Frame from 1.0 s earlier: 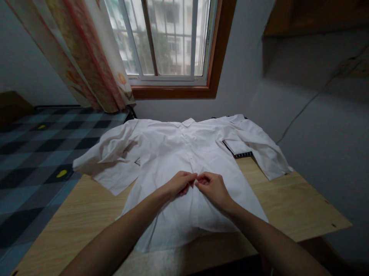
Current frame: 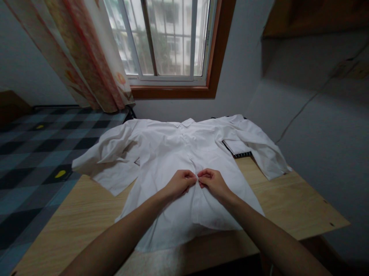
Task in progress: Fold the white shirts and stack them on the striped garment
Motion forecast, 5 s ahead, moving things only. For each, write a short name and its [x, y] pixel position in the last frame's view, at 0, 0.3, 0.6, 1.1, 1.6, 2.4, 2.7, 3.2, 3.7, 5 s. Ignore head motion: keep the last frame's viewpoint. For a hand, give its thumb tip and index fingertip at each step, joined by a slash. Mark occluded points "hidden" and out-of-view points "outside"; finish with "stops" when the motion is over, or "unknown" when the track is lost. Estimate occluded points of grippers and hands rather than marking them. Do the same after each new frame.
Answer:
right hand: [198, 179]/[198, 177] [196, 180]/[198, 178] [199, 178]/[199, 176] [200, 178]/[201, 174] [198, 177]/[201, 175] [196, 181]/[199, 179] [197, 180]/[201, 177] [198, 181]/[201, 180] [198, 178]/[203, 176] [202, 181]/[200, 185]

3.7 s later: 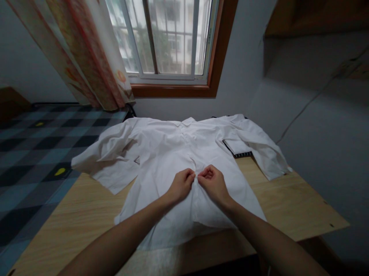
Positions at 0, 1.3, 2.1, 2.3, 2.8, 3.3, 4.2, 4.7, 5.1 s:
white long-sleeved shirt: [190, 166] [190, 166] [189, 167] [189, 166] [186, 168] [185, 172] hidden hidden [212, 187]
left hand: [194, 174]/[194, 182] [194, 176]/[194, 182] [191, 182]/[191, 166] [189, 193]/[188, 172] [187, 214]/[184, 184] [182, 187]/[179, 172] unknown
right hand: [198, 177]/[203, 176] [202, 180]/[200, 185] [207, 177]/[207, 164] [209, 193]/[207, 175] [246, 151]/[257, 136] [215, 184]/[216, 184] unknown

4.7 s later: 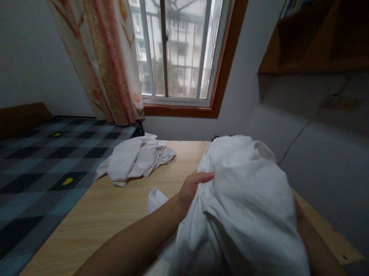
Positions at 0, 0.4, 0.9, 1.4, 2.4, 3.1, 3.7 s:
white long-sleeved shirt: hidden [219, 203] [196, 182] [196, 184] [195, 185] stops

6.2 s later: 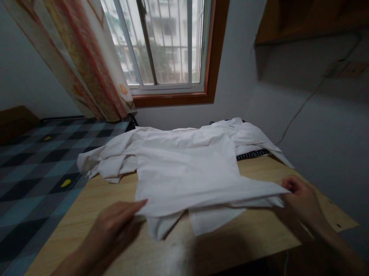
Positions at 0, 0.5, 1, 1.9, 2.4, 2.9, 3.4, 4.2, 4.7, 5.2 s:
white long-sleeved shirt: [190, 170] [189, 172] [189, 176] [207, 179] [200, 177] [186, 179] [188, 180] [193, 180] stops
left hand: [130, 219]/[145, 206] [105, 217]/[119, 217] unknown
right hand: [277, 190]/[286, 192] [279, 210]/[279, 209] [273, 230]/[264, 210] [168, 223]/[161, 211] [174, 270]/[187, 253] [203, 222]/[199, 199] [209, 244]/[199, 214] [217, 184]/[213, 172] [261, 138]/[262, 139] [238, 148]/[231, 146]

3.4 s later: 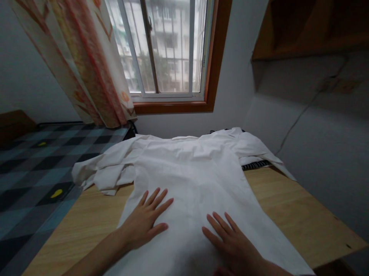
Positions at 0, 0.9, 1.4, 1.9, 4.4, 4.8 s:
left hand: [167, 226]/[174, 201] [194, 191]/[195, 176] [193, 191]/[194, 175] [192, 190]/[194, 175] [176, 171]/[176, 172] [192, 157]/[190, 155]
right hand: [213, 266]/[201, 231] [219, 197]/[215, 183] [262, 149]/[263, 149] [240, 159]/[234, 156] [225, 168]/[221, 165] [246, 151]/[244, 149]

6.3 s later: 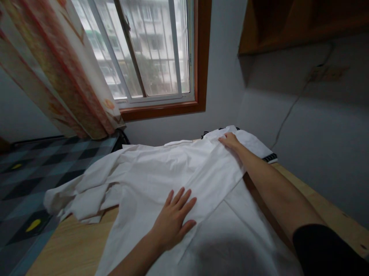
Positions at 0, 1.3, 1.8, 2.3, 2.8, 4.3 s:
white long-sleeved shirt: [189, 192] [187, 197] [185, 198] [183, 202] [184, 206] [191, 206]
left hand: [195, 223]/[197, 200] [198, 231]/[198, 197] [196, 230]/[196, 199] outside outside [195, 250]/[196, 215]
right hand: [219, 138]/[222, 135] [251, 180]/[251, 171] [257, 198]/[253, 191] outside/[277, 248] outside [216, 188]/[216, 173]

